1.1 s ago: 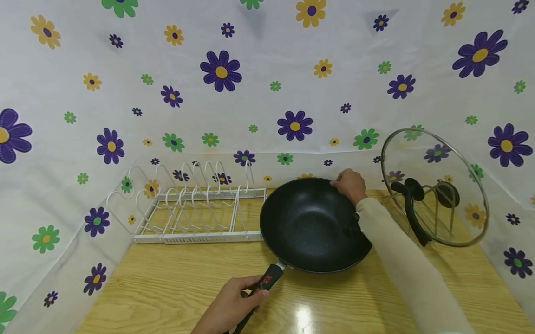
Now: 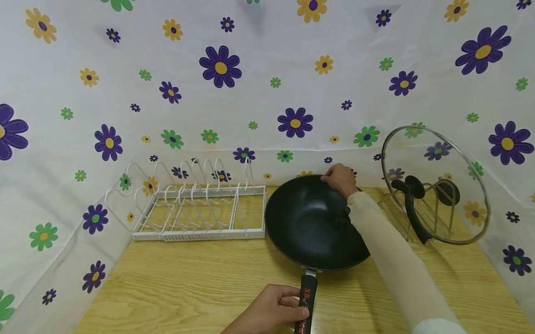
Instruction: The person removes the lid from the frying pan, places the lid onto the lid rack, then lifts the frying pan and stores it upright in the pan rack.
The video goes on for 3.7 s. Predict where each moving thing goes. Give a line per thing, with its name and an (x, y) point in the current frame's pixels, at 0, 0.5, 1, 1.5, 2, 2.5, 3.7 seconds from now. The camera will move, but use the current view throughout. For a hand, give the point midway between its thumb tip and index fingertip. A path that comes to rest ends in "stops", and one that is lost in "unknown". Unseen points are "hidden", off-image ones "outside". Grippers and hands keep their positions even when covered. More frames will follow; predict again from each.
left hand: (298, 293) (305, 296) (310, 296) (309, 293) (313, 280) (326, 278) (330, 281)
right hand: (313, 177) (316, 174) (320, 172) (322, 198) (329, 245) (332, 281) (304, 319)

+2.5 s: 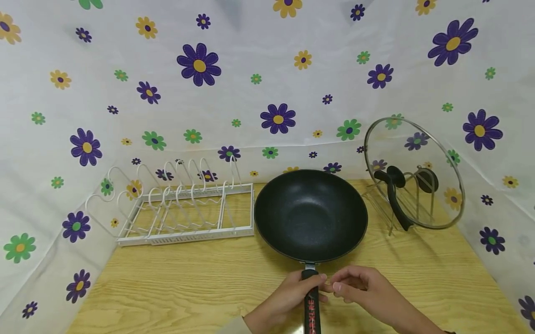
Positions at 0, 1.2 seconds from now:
right hand: (319, 273) (293, 313)

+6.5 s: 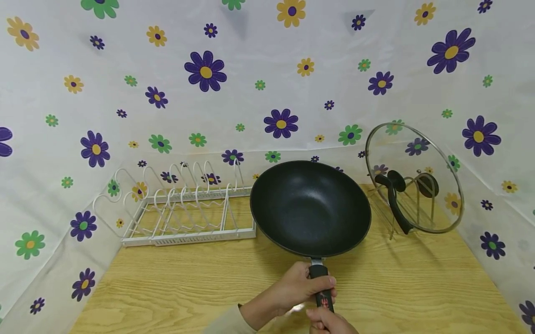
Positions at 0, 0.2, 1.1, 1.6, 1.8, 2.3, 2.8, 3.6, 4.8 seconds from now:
black frying pan: (310, 210) (310, 207) (303, 193) (295, 184) (292, 180) (281, 171) (269, 163) (241, 153) (217, 142)
left hand: (322, 277) (322, 276) (318, 266) (314, 257) (312, 255) (302, 248) (290, 239) (267, 229) (245, 218)

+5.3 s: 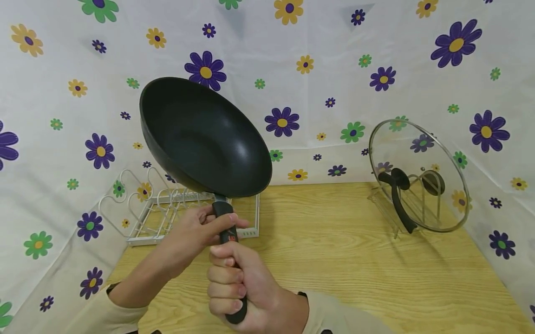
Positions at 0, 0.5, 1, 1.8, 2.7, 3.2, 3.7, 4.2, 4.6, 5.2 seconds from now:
black frying pan: (206, 139) (197, 134) (190, 132) (182, 129) (181, 129) (184, 131) (193, 136) (198, 140) (201, 143) (203, 146)
left hand: (236, 216) (227, 213) (218, 211) (205, 211) (193, 217) (195, 216) (198, 216) (200, 215) stops
right hand: (219, 252) (211, 249) (202, 245) (192, 245) (182, 247) (182, 247) (187, 243) (190, 241) (191, 241) unknown

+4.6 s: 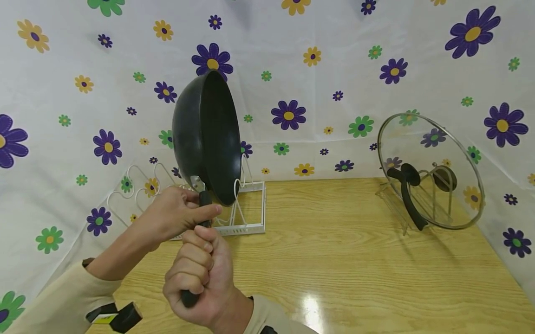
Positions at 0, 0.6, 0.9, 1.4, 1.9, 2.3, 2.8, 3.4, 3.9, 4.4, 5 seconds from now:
black frying pan: (207, 138) (209, 142) (211, 143) (214, 146) (215, 148) (217, 150) (219, 153) (220, 156) (222, 158) (223, 160) (224, 162)
left hand: (209, 211) (210, 212) (212, 212) (212, 214) (211, 214) (210, 213) (212, 214) (214, 217) (218, 218) stops

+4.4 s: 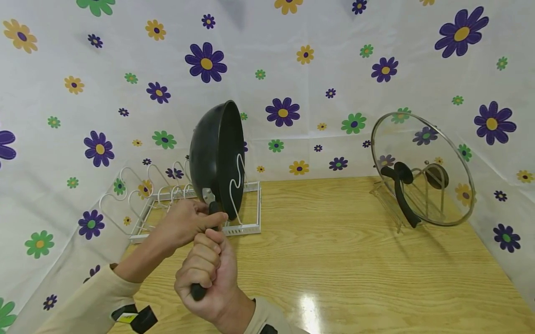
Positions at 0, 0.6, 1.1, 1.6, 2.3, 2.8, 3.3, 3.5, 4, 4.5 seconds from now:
black frying pan: (217, 160) (219, 162) (219, 163) (220, 164) (221, 167) (221, 169) stops

